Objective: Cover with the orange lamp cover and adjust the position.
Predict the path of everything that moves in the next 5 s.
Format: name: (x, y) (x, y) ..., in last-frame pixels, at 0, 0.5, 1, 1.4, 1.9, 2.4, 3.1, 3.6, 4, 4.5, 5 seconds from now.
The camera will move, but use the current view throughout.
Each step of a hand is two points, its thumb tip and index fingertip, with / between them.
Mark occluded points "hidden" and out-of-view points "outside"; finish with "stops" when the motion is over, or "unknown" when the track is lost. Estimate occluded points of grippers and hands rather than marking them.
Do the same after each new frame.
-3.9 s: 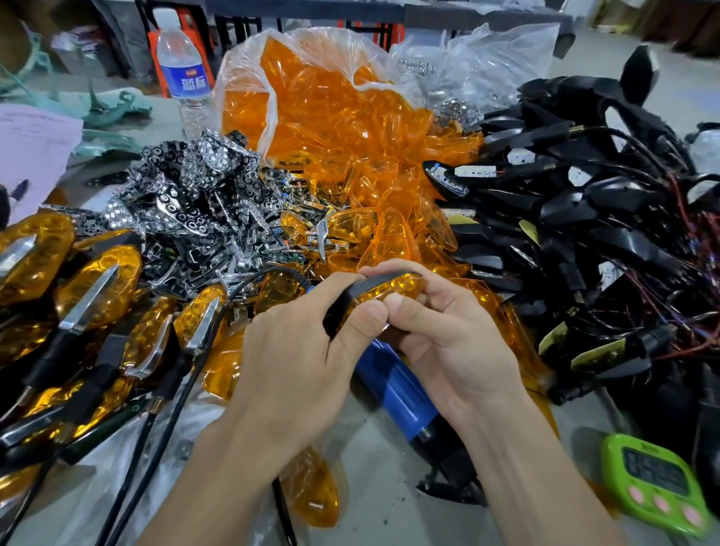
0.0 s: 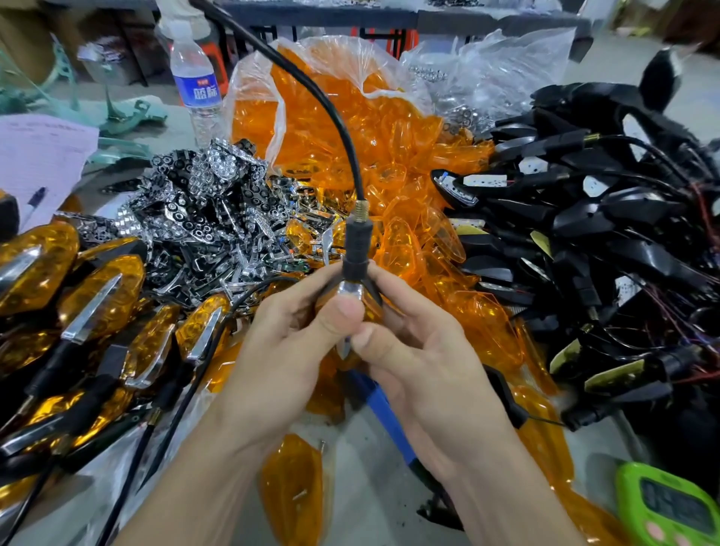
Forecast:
black turn signal light with orange cover and cable: (349, 306) (351, 311) (370, 299) (365, 297) (381, 300) (373, 293) (353, 317) (346, 312) (339, 320) (327, 318) (233, 307)
right hand: (340, 330)/(349, 264) (337, 328)/(344, 279) (396, 309)/(400, 261) (401, 305)/(396, 272) (413, 314)/(397, 272) (414, 275)/(390, 289) (351, 332)/(360, 280) (358, 317)/(361, 286) (326, 338)/(330, 316) (309, 328)/(318, 311) (294, 241)/(328, 291)

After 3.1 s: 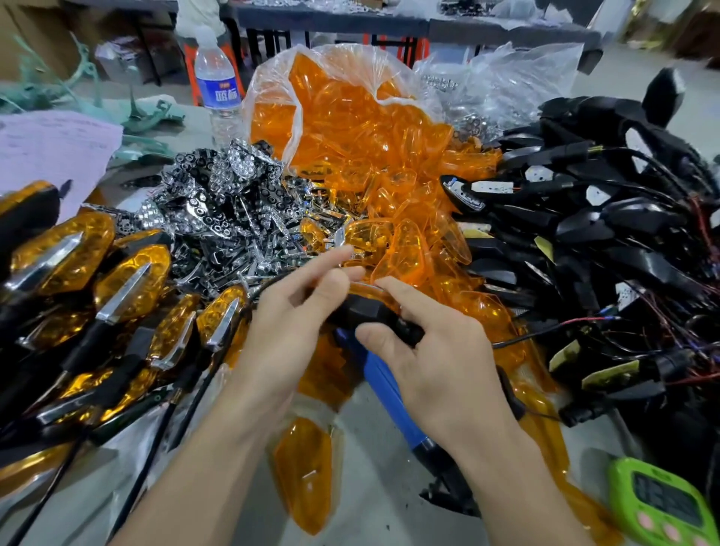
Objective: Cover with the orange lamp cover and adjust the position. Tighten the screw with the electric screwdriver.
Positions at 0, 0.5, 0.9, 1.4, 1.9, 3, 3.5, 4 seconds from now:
black turn signal light with orange cover and cable: (366, 308) (359, 304) (353, 311) (342, 309) (254, 295) (222, 289) (233, 293) (253, 301)
left hand: (347, 277)/(356, 255) (354, 297)/(359, 274) (347, 274)/(369, 258) (326, 273)/(357, 278) (243, 251)/(244, 262) (209, 245)/(204, 259) (223, 253)/(221, 265) (228, 249)/(246, 275)
right hand: (365, 322)/(373, 275) (370, 308)/(372, 282) (341, 326)/(344, 308) (326, 316)/(332, 303) (314, 235)/(343, 284) (210, 435)/(254, 475) (232, 439)/(222, 449) (217, 447)/(222, 447)

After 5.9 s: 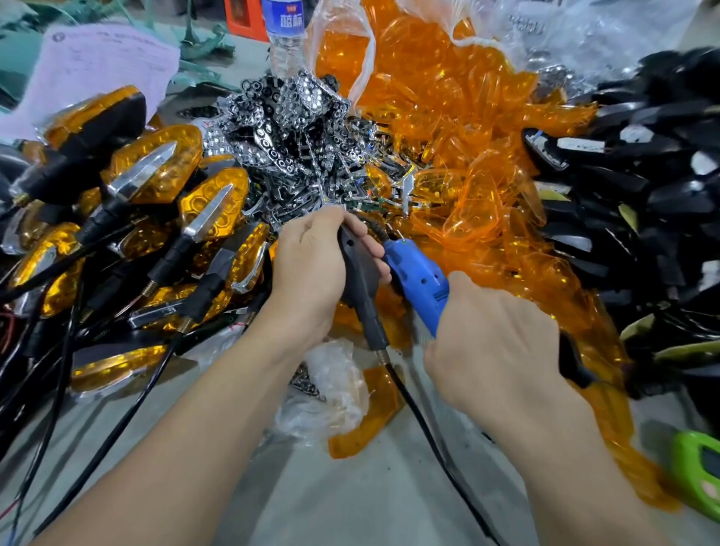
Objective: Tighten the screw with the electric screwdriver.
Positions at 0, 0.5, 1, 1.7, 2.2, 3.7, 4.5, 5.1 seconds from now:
black turn signal light with orange cover and cable: (358, 270) (302, 245) (295, 237) (357, 276) (369, 292) (365, 308) (356, 295) (283, 222)
blue electric screwdriver: (461, 315) (479, 228) (626, 79) (551, 225) (549, 236) (606, 206) (576, 222) (539, 235)
left hand: (338, 214)/(362, 237) (317, 180)/(329, 201) (308, 191)/(320, 204) (349, 225)/(375, 245) (358, 226)/(382, 259) (350, 215)/(374, 242) (349, 234)/(381, 244) (294, 160)/(312, 176)
right hand: (428, 323)/(454, 296) (446, 258)/(463, 209) (554, 139)/(572, 107) (512, 191)/(525, 196) (529, 196)/(539, 200) (513, 198)/(553, 180) (514, 213)/(552, 173) (558, 169)/(514, 201)

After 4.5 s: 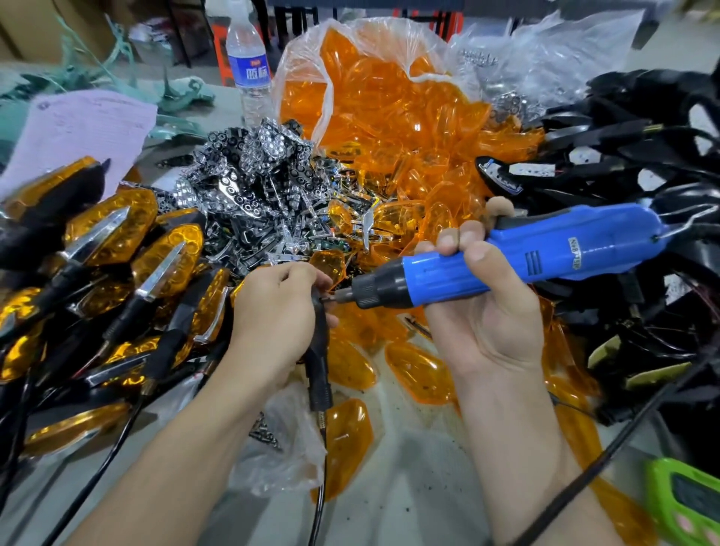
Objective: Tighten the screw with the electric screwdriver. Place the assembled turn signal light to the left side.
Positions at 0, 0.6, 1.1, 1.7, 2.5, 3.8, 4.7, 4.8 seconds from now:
black turn signal light with orange cover and cable: (316, 335) (234, 271) (199, 253) (283, 299) (303, 290) (316, 282) (311, 285) (312, 288)
blue electric screwdriver: (506, 257) (482, 269) (412, 321) (365, 463) stops
left hand: (307, 275)/(337, 283) (241, 213)/(257, 227) (216, 201)/(236, 187) (253, 213)/(262, 252) (283, 283)/(308, 236) (307, 303)/(315, 230) (296, 284)/(306, 227) (304, 290)/(308, 236)
right hand: (453, 248)/(482, 210) (493, 203)/(460, 233) (364, 308)/(417, 291) (280, 354)/(265, 305) (313, 331)/(288, 294) (344, 310)/(314, 337) (356, 283)/(314, 264) (361, 285)/(316, 268)

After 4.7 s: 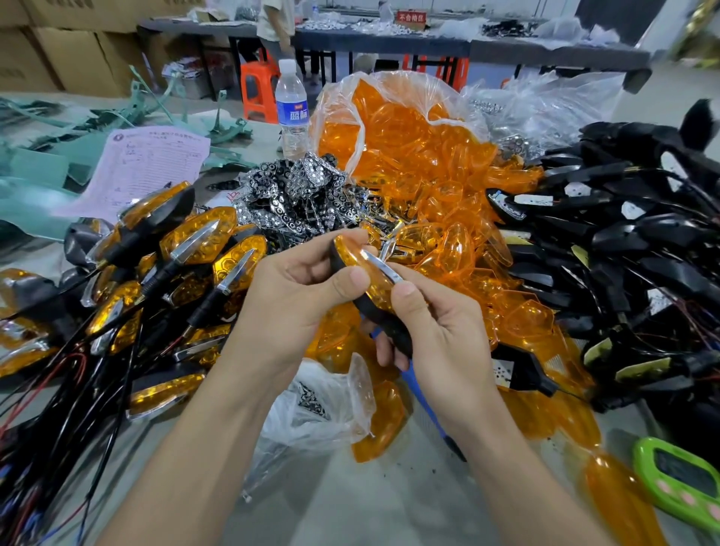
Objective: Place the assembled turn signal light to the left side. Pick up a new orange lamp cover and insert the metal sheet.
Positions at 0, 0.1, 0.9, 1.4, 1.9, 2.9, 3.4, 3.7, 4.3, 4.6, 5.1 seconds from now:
black turn signal light with orange cover and cable: (368, 277) (368, 279) (368, 281) (263, 212) (189, 208) (143, 215) stops
blue electric screwdriver: (416, 388) (416, 388) (416, 388) (416, 388) (416, 388) (405, 349) (449, 292) (455, 280) (450, 296) (451, 295) (504, 319)
orange lamp cover: hidden hidden hidden hidden hidden hidden hidden hidden (355, 284) (355, 284) (360, 263)
left hand: (363, 273)/(365, 235) (367, 278)/(365, 242) (343, 256)/(365, 238) (235, 212)/(247, 210) (176, 211)/(171, 178) (350, 304)/(362, 305) (334, 288)/(336, 278) (370, 348)/(392, 316) (324, 240)/(328, 257) (303, 203)/(295, 208) (383, 260)/(377, 224)
right hand: (401, 277)/(369, 263) (405, 278)/(370, 266) (352, 310)/(364, 272) (246, 272)/(238, 213) (181, 259)/(170, 210) (396, 341)/(398, 277) (445, 288)/(449, 232) (442, 271)/(453, 222) (436, 295)/(432, 249) (436, 299)/(429, 255) (419, 246)/(403, 221)

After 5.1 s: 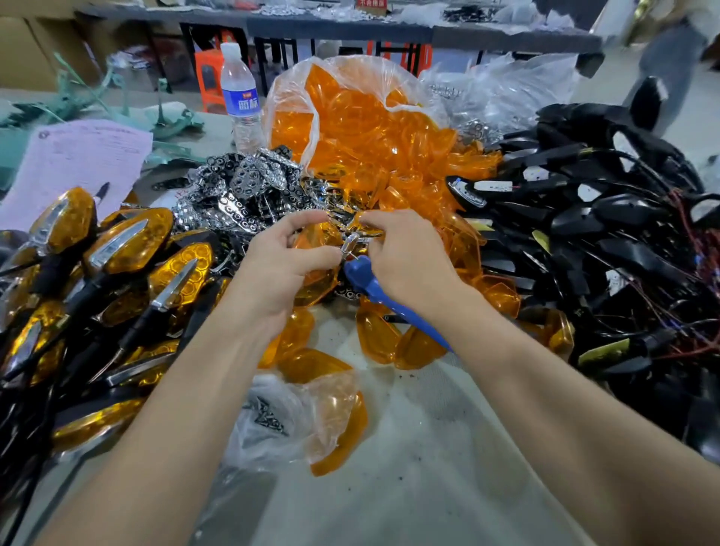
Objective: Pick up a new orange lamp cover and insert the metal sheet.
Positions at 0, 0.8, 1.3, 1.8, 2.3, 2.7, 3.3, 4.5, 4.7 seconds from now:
orange lamp cover: (317, 261) (333, 247) (347, 270) (351, 275) (333, 246) (334, 247) (333, 252) (392, 291) (452, 368)
chrome metal strip: (352, 240) (371, 178) (367, 264) (364, 290) (343, 250) (342, 251) (334, 257) (397, 311) (451, 358)
left hand: (340, 257)/(332, 219) (329, 252)/(330, 242) (348, 268)/(360, 255) (360, 284)/(373, 265) (351, 265)/(344, 237) (334, 258)/(346, 244) (339, 263)/(346, 252) (402, 305)/(400, 279) (405, 300)/(404, 295)
right hand: (379, 240)/(362, 214) (373, 173)/(361, 153) (365, 266)/(362, 254) (358, 273)/(364, 273) (361, 260)/(355, 255) (347, 269)/(358, 277) (326, 280)/(338, 276) (395, 327)/(399, 321) (464, 387)/(447, 372)

